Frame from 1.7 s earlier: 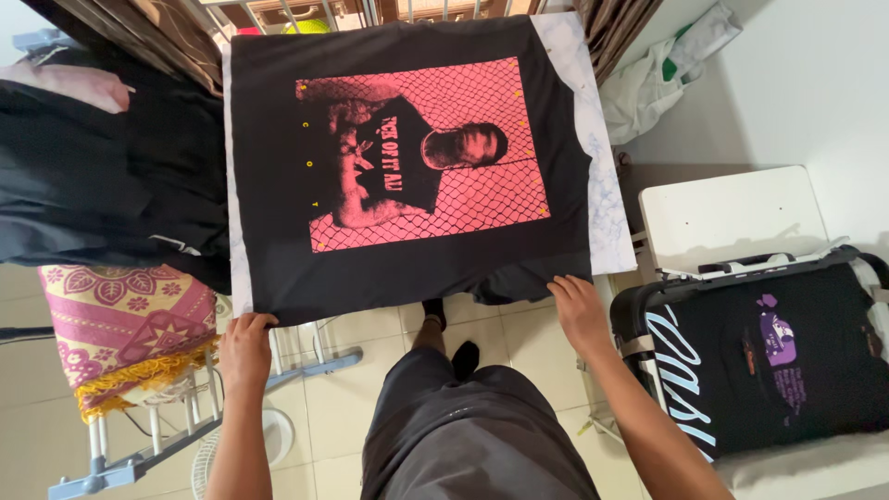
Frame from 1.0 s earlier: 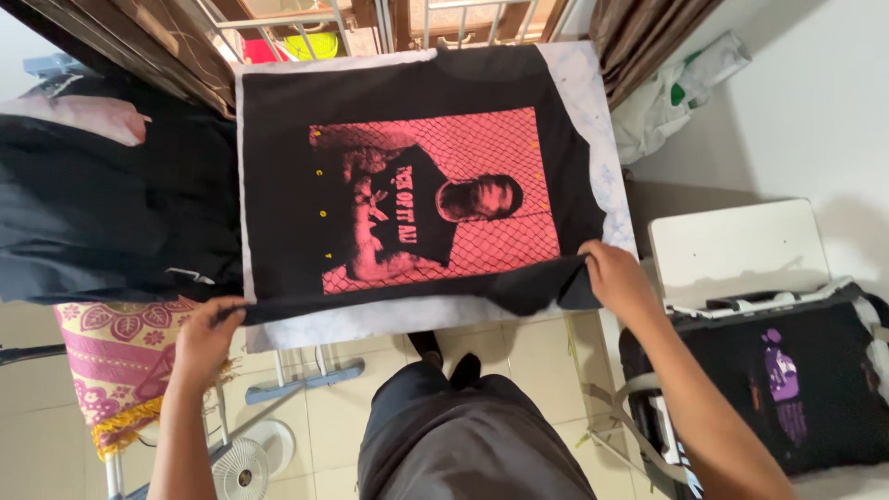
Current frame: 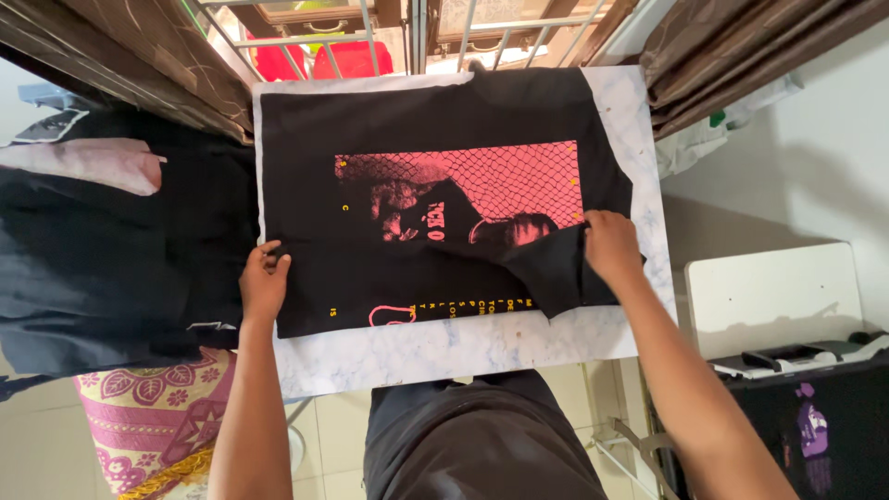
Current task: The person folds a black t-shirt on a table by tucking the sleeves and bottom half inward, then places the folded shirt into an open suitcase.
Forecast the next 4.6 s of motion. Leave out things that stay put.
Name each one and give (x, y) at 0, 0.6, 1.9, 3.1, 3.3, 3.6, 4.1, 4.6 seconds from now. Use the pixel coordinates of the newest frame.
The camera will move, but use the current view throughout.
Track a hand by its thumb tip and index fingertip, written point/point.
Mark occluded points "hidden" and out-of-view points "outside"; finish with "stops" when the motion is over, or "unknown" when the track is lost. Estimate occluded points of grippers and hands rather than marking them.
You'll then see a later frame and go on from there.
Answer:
left hand: (288, 257)/(278, 244) (282, 259)/(272, 257) (440, 277)/(428, 244) (315, 273)/(295, 247) (315, 266)/(279, 248) (456, 292)/(446, 259) (504, 298)/(494, 261) (516, 301)/(499, 259)
right hand: (585, 229)/(584, 220) (501, 242)/(505, 236) (445, 310)/(454, 253) (440, 311)/(451, 251) (439, 310)/(451, 250) (465, 299)/(472, 263) (648, 286)/(655, 283) (628, 288)/(643, 287)

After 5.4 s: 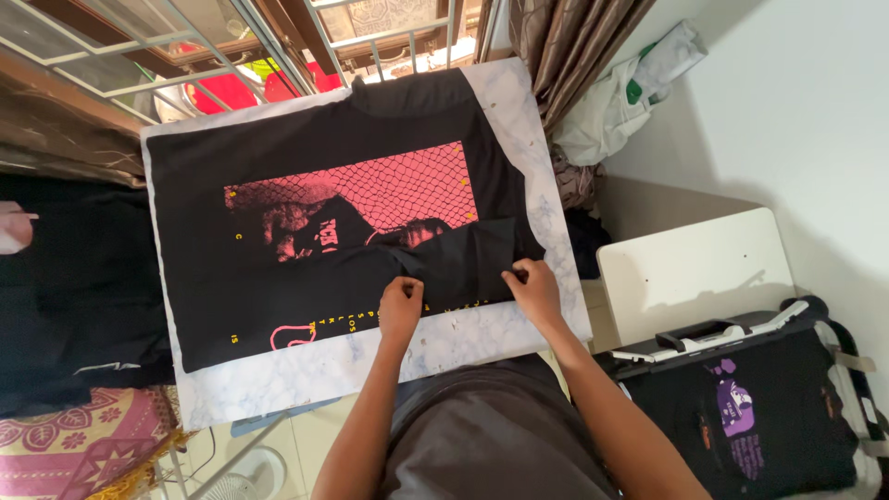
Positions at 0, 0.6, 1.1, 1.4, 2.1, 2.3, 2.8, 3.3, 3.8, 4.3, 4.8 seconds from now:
left hand: (419, 281)/(413, 283) (417, 272)/(410, 276) (425, 287)/(426, 294) (401, 231)/(406, 243) (398, 219)/(400, 222) (396, 227)/(401, 228) (416, 287)/(411, 286) (396, 273)/(391, 270) (400, 250)/(397, 243) (389, 243)/(385, 241) (438, 285)/(412, 238)
right hand: (503, 274)/(515, 268) (526, 257)/(528, 259) (524, 284)/(527, 285) (528, 211)/(523, 213) (500, 181)/(496, 186) (517, 208)/(510, 210) (524, 277)/(523, 277) (531, 277)/(538, 282) (506, 219)/(517, 223) (514, 215)/(520, 218) (442, 264)/(441, 239)

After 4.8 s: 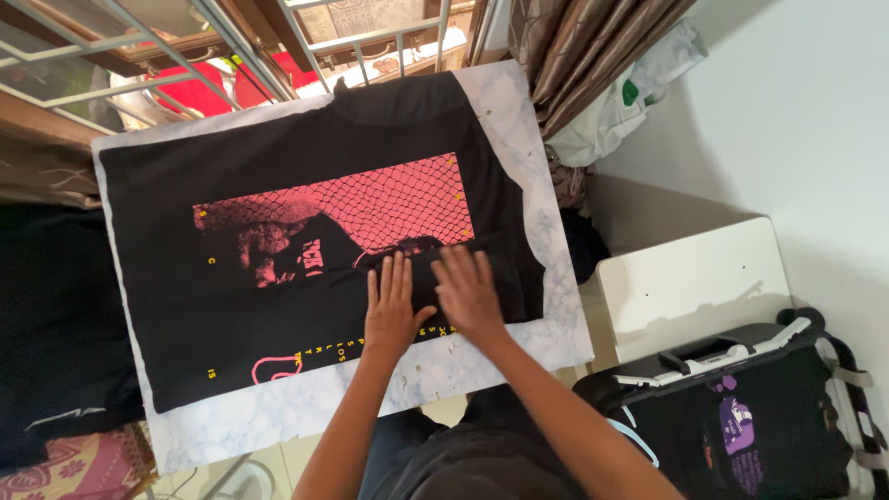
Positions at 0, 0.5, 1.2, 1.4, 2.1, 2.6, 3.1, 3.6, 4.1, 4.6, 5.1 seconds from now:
left hand: (436, 307)/(407, 259) (442, 317)/(404, 259) (444, 327)/(402, 257) (445, 329)/(403, 258) (443, 328)/(398, 260) (321, 334)/(268, 316) (310, 365)/(246, 350) (334, 331)/(316, 299) (211, 336)/(180, 312) (257, 293)/(222, 261) (211, 176)/(205, 149)
right hand: (440, 288)/(438, 261) (468, 285)/(469, 249) (435, 287)/(430, 252) (488, 275)/(493, 239) (502, 311)/(509, 274) (461, 319)/(476, 275) (468, 326)/(481, 281) (357, 335)/(349, 299) (354, 361)/(344, 289) (351, 302)/(347, 276) (428, 98)/(428, 83)

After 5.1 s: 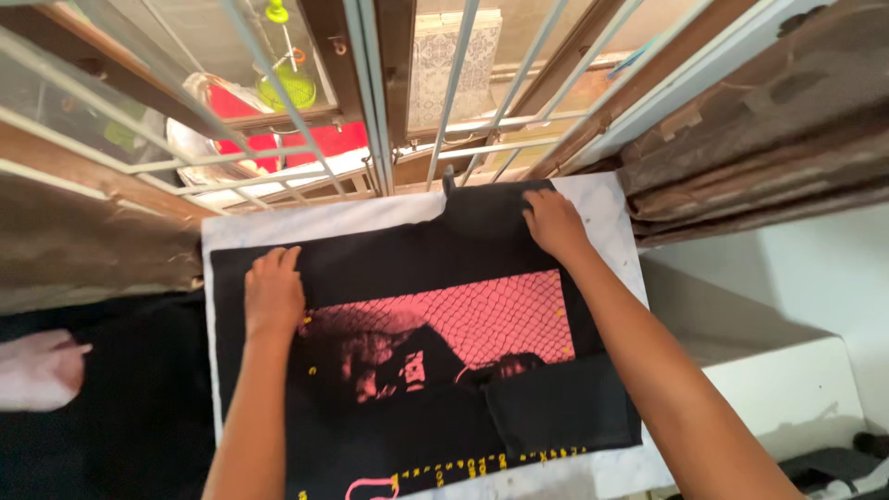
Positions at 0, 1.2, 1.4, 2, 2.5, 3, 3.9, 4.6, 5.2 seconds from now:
black t-shirt with pink print: (424, 350) (433, 394) (433, 406) (436, 405) (435, 414) (431, 418) (437, 411) (434, 412) (434, 402)
left hand: (297, 275)/(294, 247) (225, 346)/(224, 337) (235, 390)/(234, 381) (242, 412)/(246, 394) (240, 417)/(243, 403) (238, 440)/(242, 427) (247, 440)/(248, 429) (248, 432)/(247, 424) (374, 360)/(367, 328)
right hand: (527, 213)/(527, 197) (597, 329)/(595, 321) (595, 367)/(594, 361) (515, 360)/(518, 304) (553, 366)/(550, 347) (559, 414)/(549, 399) (460, 401)/(456, 395) (461, 398)/(460, 390) (410, 364)/(418, 317)

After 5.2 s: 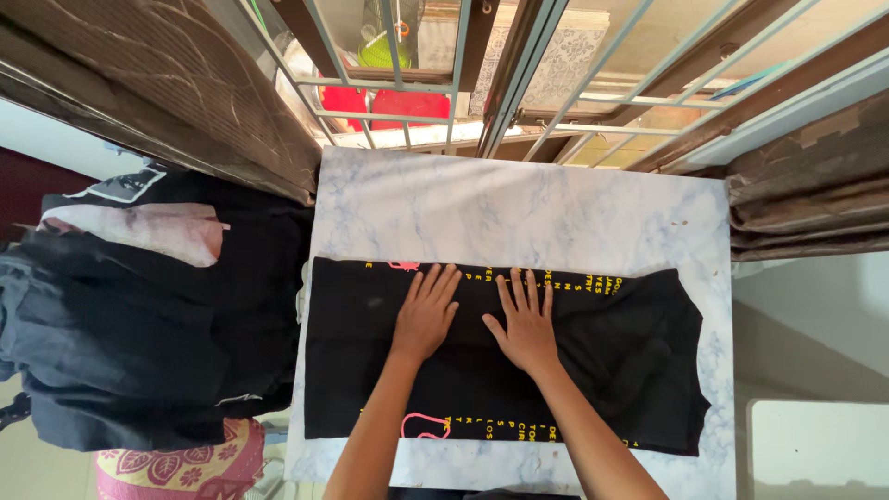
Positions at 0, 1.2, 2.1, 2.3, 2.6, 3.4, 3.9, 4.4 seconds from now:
left hand: (457, 304)/(458, 273) (485, 313)/(471, 274) (569, 315)/(585, 291) (574, 313)/(585, 289) (587, 304)/(591, 283) (610, 314)/(619, 290) (615, 370)/(619, 363) (593, 418)/(601, 405)
right hand: (485, 317)/(502, 277) (559, 359)/(570, 335) (650, 295)/(662, 300) (658, 317)/(664, 324) (660, 306)/(665, 313) (640, 318)/(649, 295) (674, 361)/(672, 365) (648, 361)/(652, 365)

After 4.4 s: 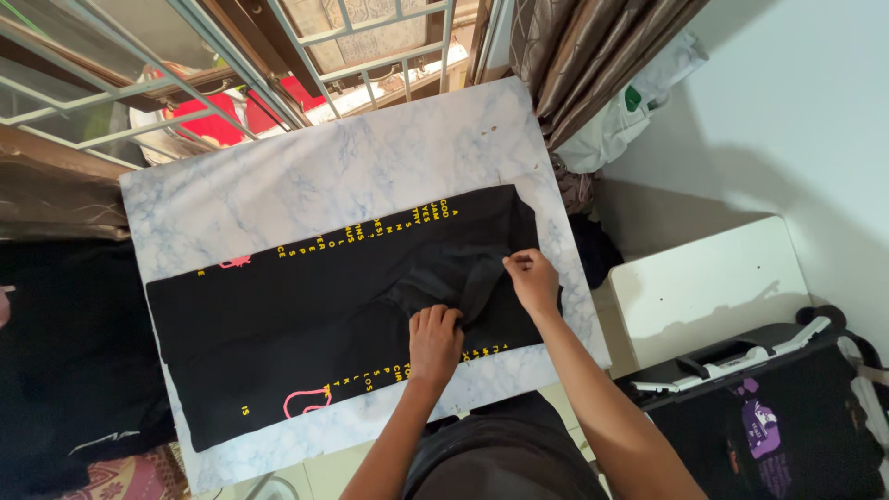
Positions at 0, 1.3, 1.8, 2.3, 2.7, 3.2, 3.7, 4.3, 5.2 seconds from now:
left hand: (458, 328)/(459, 314) (417, 355)/(414, 322) (405, 323)/(407, 309) (427, 373)/(432, 362) (394, 278)/(404, 261) (415, 256)/(424, 222) (405, 252)/(400, 220) (376, 261)/(361, 224) (358, 269)/(347, 251)
right hand: (504, 259)/(513, 261) (508, 350)/(512, 343) (532, 309)/(527, 301) (519, 366)/(515, 356) (495, 261)/(501, 250) (504, 227)/(513, 232) (431, 246)/(424, 217) (430, 236)/(435, 198) (537, 240)/(542, 225)

